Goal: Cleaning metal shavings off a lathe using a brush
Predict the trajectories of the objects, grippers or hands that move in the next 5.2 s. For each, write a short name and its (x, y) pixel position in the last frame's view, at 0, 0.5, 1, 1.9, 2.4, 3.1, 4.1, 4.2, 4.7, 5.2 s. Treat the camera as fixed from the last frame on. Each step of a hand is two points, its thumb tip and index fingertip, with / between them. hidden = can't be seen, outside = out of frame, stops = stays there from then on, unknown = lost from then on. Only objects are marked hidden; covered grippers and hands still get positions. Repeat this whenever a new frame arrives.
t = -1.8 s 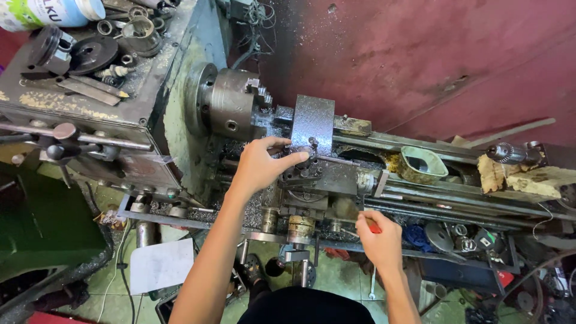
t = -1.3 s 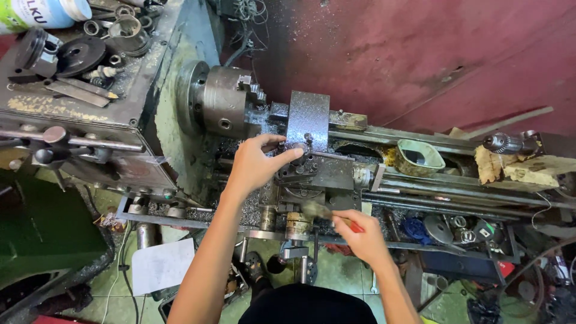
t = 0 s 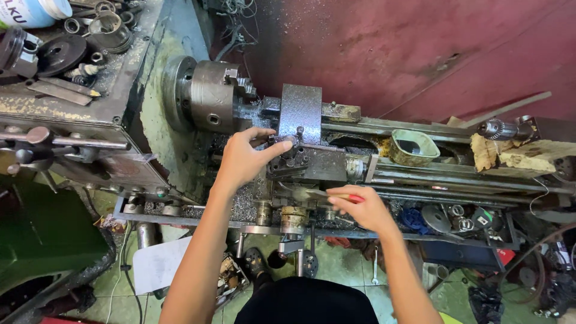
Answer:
red-handled paint brush: (324, 194) (313, 190) (324, 189) (365, 158) (365, 156) (358, 160) (354, 158) (341, 164) (338, 161) (339, 156)
right hand: (331, 203)/(326, 192) (316, 197)/(312, 188) (326, 192)/(322, 186) (363, 161)/(363, 157) (368, 159)/(365, 156) (358, 161)/(354, 155) (348, 155)/(345, 155) (335, 164)/(331, 163) (337, 161)/(332, 160) (334, 155)/(331, 153)

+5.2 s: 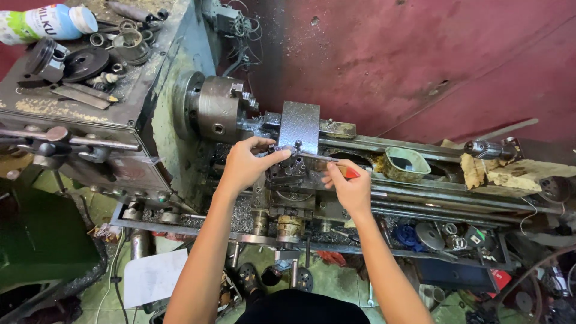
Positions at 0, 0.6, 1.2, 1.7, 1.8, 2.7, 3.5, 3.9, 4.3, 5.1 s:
red-handled paint brush: (334, 167) (333, 172) (332, 168) (336, 165) (335, 162) (331, 169) (335, 162) (336, 166) (337, 173) (333, 184)
right hand: (330, 166)/(327, 164) (326, 172)/(323, 170) (324, 169)/(322, 163) (335, 166)/(334, 162) (335, 167)/(333, 163) (331, 172)/(328, 170) (335, 165)/(334, 164) (336, 170)/(334, 166) (338, 173)/(335, 170) (328, 185)/(327, 180)

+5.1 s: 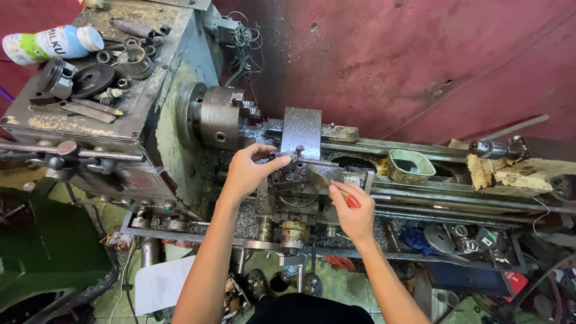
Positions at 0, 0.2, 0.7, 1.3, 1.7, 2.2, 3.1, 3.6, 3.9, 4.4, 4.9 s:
red-handled paint brush: (336, 188) (348, 178) (358, 172) (359, 180) (366, 175) (370, 177) (374, 177) (374, 176) (364, 190) (345, 196) (371, 172)
right hand: (332, 189)/(330, 185) (349, 182)/(348, 178) (361, 173)/(359, 170) (355, 181)/(354, 177) (365, 181)/(365, 175) (370, 178)/(369, 173) (374, 179)/(372, 173) (374, 179)/(373, 172) (367, 188)/(364, 185) (347, 196)/(344, 194) (372, 171)/(371, 167)

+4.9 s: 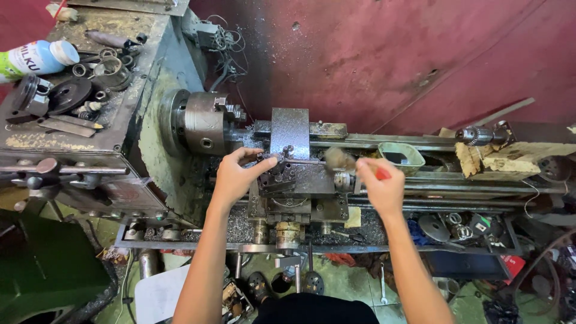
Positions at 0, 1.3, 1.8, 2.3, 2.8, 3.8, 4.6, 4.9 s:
red-handled paint brush: (358, 167) (335, 182) (329, 179) (328, 180) (326, 168) (321, 168) (321, 178) (328, 167)
right hand: (359, 166)/(358, 162) (333, 184)/(333, 181) (328, 179)/(328, 176) (326, 181)/(325, 178) (324, 171)/(324, 168) (316, 170)/(316, 169) (313, 180)/(313, 176) (325, 171)/(324, 168)

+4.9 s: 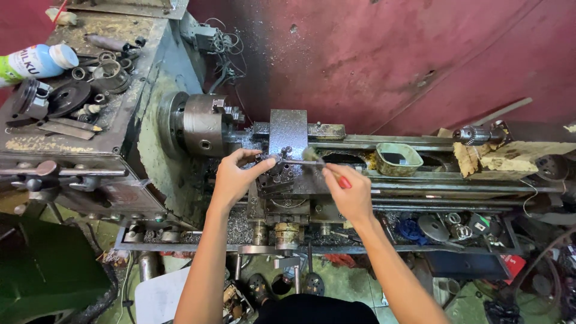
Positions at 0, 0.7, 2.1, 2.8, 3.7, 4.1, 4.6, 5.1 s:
red-handled paint brush: (327, 168) (323, 183) (330, 188) (352, 172) (337, 189) (342, 190) (339, 191) (331, 191)
right hand: (324, 172)/(322, 169) (317, 186)/(315, 183) (329, 188)/(328, 183) (352, 171)/(352, 168) (336, 190)/(334, 187) (341, 191)/(340, 186) (340, 192)/(339, 189) (332, 193)/(331, 188)

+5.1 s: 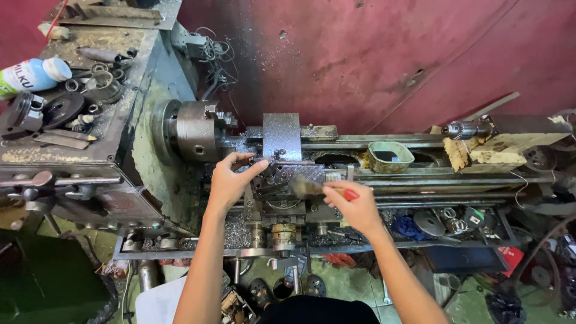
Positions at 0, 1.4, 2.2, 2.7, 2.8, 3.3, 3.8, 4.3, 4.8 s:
red-handled paint brush: (324, 190) (350, 168) (331, 183) (334, 177) (324, 185) (321, 185) (324, 178) stops
right hand: (326, 192)/(324, 187) (352, 169)/(351, 165) (331, 181)/(329, 181) (334, 174)/(335, 171) (323, 183)/(325, 179) (320, 184)/(321, 181) (323, 177)/(322, 173) (322, 180)/(320, 177) (319, 182)/(318, 180)

